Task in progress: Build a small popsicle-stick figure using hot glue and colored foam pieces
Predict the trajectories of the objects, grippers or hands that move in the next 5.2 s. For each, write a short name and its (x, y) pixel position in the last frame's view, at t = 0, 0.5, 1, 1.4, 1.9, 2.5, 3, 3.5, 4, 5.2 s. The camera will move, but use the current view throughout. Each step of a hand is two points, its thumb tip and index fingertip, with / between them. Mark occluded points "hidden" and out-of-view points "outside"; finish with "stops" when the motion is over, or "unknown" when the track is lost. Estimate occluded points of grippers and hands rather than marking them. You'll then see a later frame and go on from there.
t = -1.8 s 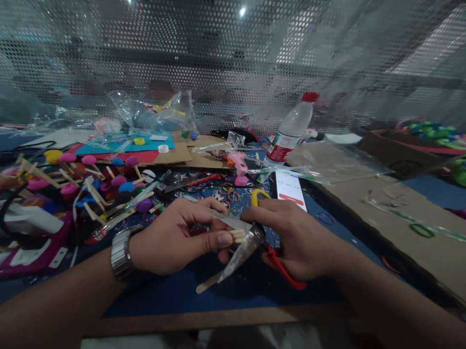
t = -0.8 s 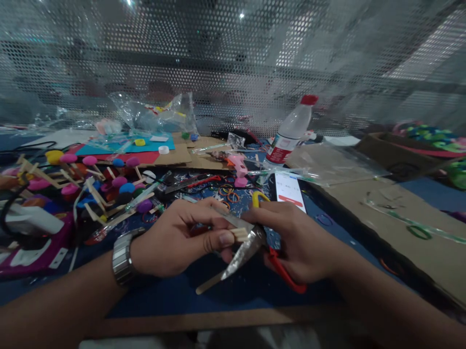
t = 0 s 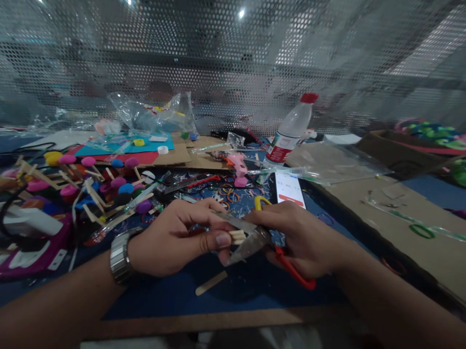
red and yellow handled scissors: (265, 238) (265, 236) (266, 213) (257, 197) (253, 222) (253, 231) (257, 237) stops
popsicle-stick figure with orange piece: (227, 237) (223, 231) (215, 209) (186, 191) (189, 194) (196, 197) (212, 213) (210, 209) (212, 207) (207, 216)
left hand: (237, 237)/(231, 261) (234, 229)/(226, 256) (229, 207)/(222, 214) (197, 173)/(194, 175) (205, 184)/(198, 181) (209, 189)/(205, 183) (228, 216)/(213, 207) (221, 203)/(213, 199) (219, 200)/(212, 196) (221, 208)/(210, 205)
right hand: (259, 247)/(246, 240) (261, 248)/(257, 242) (246, 225)/(240, 209) (240, 203)/(243, 200) (260, 237)/(256, 221) (268, 233)/(263, 222) (217, 210)/(223, 207) (228, 210)/(230, 210) (233, 209)/(234, 209) (227, 186)/(228, 185)

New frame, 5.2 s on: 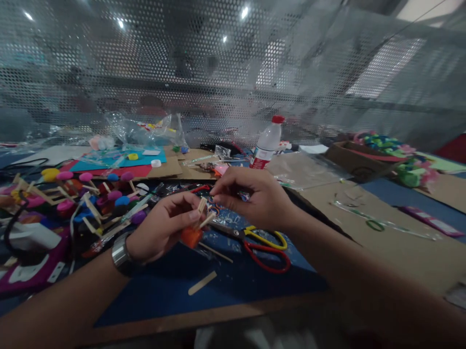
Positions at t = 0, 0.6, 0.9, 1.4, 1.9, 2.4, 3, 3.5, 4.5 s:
popsicle-stick figure with orange piece: (198, 221) (200, 223) (202, 225) (205, 225) (208, 228) stops
left hand: (208, 214)/(200, 212) (213, 218)/(203, 213) (212, 220)/(205, 214) (214, 222)/(208, 218) (217, 225)/(210, 221) (218, 226)/(210, 224) (218, 226)/(210, 224) (221, 226)/(212, 224) (216, 225)/(213, 222)
right hand: (213, 196)/(214, 195) (212, 206)/(216, 210) (209, 217)/(217, 210) (208, 223)/(218, 213) (212, 223)/(222, 217) (213, 221)/(223, 219) (214, 221)/(225, 219) (214, 223)/(225, 221) (219, 218)/(224, 220)

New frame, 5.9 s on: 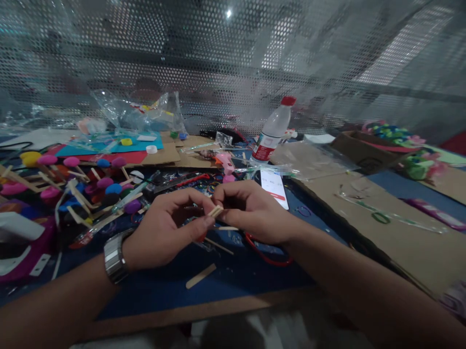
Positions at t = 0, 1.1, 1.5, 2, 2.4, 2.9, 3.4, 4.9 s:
right hand: (216, 219)/(223, 216) (216, 213)/(225, 209) (236, 202)/(230, 212) (215, 211)/(222, 209) (216, 211)/(224, 212) (218, 213)/(224, 217) (219, 207)/(223, 210) (217, 213)/(220, 218)

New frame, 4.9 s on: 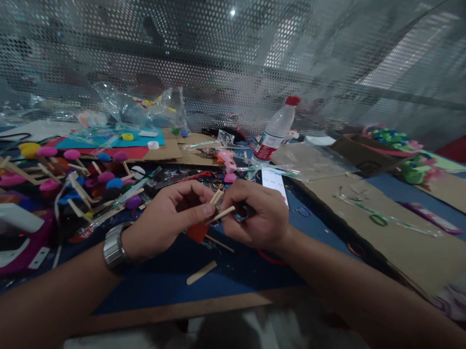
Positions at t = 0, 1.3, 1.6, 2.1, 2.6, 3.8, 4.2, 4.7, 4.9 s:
right hand: (221, 210)/(224, 214) (220, 205)/(225, 211) (224, 207)/(225, 211) (221, 202)/(222, 208) (221, 209)/(221, 209) (220, 206)/(218, 204) (220, 206)/(219, 213) (218, 210)/(216, 207) (219, 207)/(216, 208)

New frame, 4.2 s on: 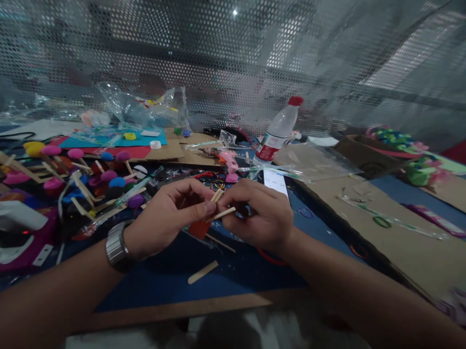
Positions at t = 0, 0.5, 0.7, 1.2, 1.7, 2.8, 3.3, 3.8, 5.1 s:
right hand: (222, 206)/(221, 212) (220, 209)/(219, 206) (221, 207)/(218, 207) (220, 208)/(216, 214) (222, 201)/(219, 198) (219, 210)/(215, 214) (219, 209)/(216, 209) (216, 213)/(215, 217) (219, 210)/(214, 216)

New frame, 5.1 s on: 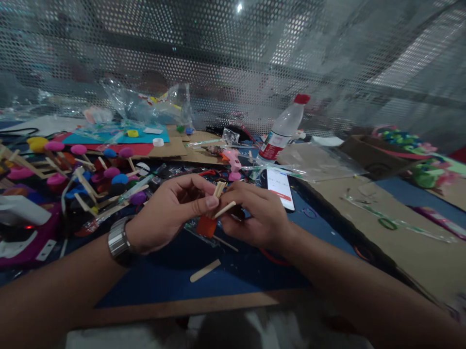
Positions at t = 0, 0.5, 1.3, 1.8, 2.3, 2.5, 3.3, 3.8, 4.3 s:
right hand: (222, 208)/(217, 214) (222, 207)/(221, 207) (220, 212)/(218, 217) (223, 207)/(220, 215) (223, 212)/(218, 218) (222, 215)/(218, 220) (222, 210)/(217, 217) (222, 213)/(216, 220) (228, 201)/(232, 202)

